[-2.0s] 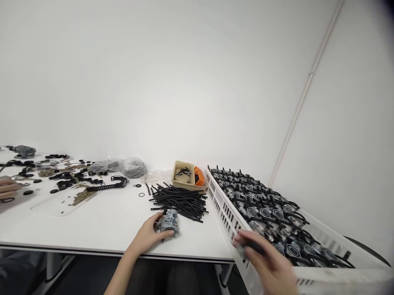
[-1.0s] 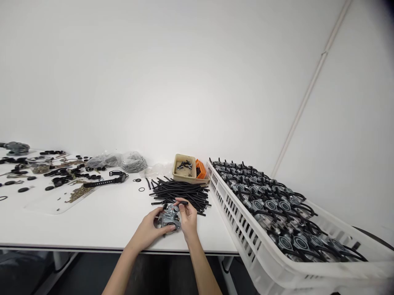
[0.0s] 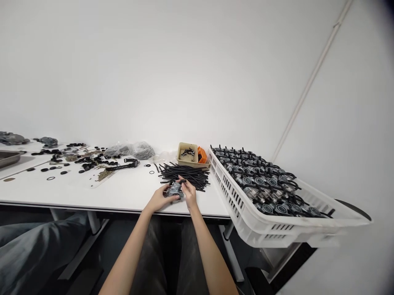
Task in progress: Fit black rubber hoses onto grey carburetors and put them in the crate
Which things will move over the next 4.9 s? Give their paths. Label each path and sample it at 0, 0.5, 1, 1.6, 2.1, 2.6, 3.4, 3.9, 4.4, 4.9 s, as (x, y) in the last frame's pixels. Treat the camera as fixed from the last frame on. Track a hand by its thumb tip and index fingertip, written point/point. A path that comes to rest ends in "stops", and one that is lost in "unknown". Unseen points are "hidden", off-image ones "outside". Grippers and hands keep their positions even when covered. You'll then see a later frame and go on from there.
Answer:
left hand: (178, 196)/(174, 188) (179, 196)/(176, 191) (176, 191)/(174, 197) (175, 191)/(170, 199) (175, 190)/(169, 199) (175, 191)/(172, 198) (175, 192)/(170, 199) (176, 194)/(170, 199) (175, 194)/(173, 197) (176, 193)/(173, 197)

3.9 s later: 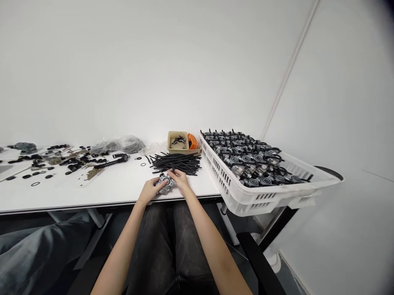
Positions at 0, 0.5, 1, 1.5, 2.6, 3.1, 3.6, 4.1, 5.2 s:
right hand: (169, 173)/(168, 171) (170, 171)/(169, 172) (174, 169)/(171, 172) (173, 169)/(176, 175) (171, 172)/(169, 171) (169, 172)/(168, 170) (169, 172)/(169, 173) (170, 171)/(169, 173) (172, 170)/(174, 175)

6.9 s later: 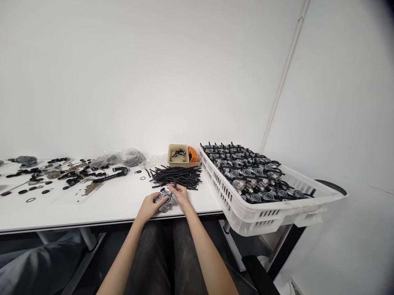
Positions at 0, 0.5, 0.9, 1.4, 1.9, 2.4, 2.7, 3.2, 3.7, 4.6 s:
right hand: (169, 187)/(168, 185) (171, 185)/(168, 188) (173, 184)/(171, 189) (171, 189)/(173, 191) (170, 188)/(169, 186) (169, 187)/(170, 189) (169, 187)/(172, 191) (173, 185)/(176, 192) (171, 189)/(176, 192) (169, 188)/(168, 185)

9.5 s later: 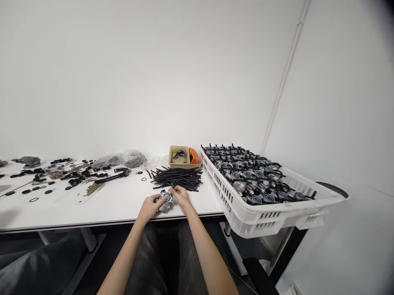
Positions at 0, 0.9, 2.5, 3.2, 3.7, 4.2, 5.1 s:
grey carburetor: (166, 200) (166, 200) (166, 199) (166, 200) (141, 189) (138, 190) (145, 186)
short black rubber hose fitting: (174, 188) (172, 187) (174, 187) (174, 186) (127, 178) (123, 182) (137, 175)
left hand: (167, 196)/(164, 204) (167, 197)/(164, 204) (167, 198)/(164, 203) (167, 196)/(164, 203) (129, 187)/(140, 183) (128, 188)/(139, 185) (151, 186)/(149, 185)
right hand: (170, 188)/(172, 192) (172, 188)/(169, 188) (174, 186)/(174, 185) (175, 186)/(173, 184) (184, 180)/(183, 178) (164, 181)/(160, 178) (171, 175)/(175, 176)

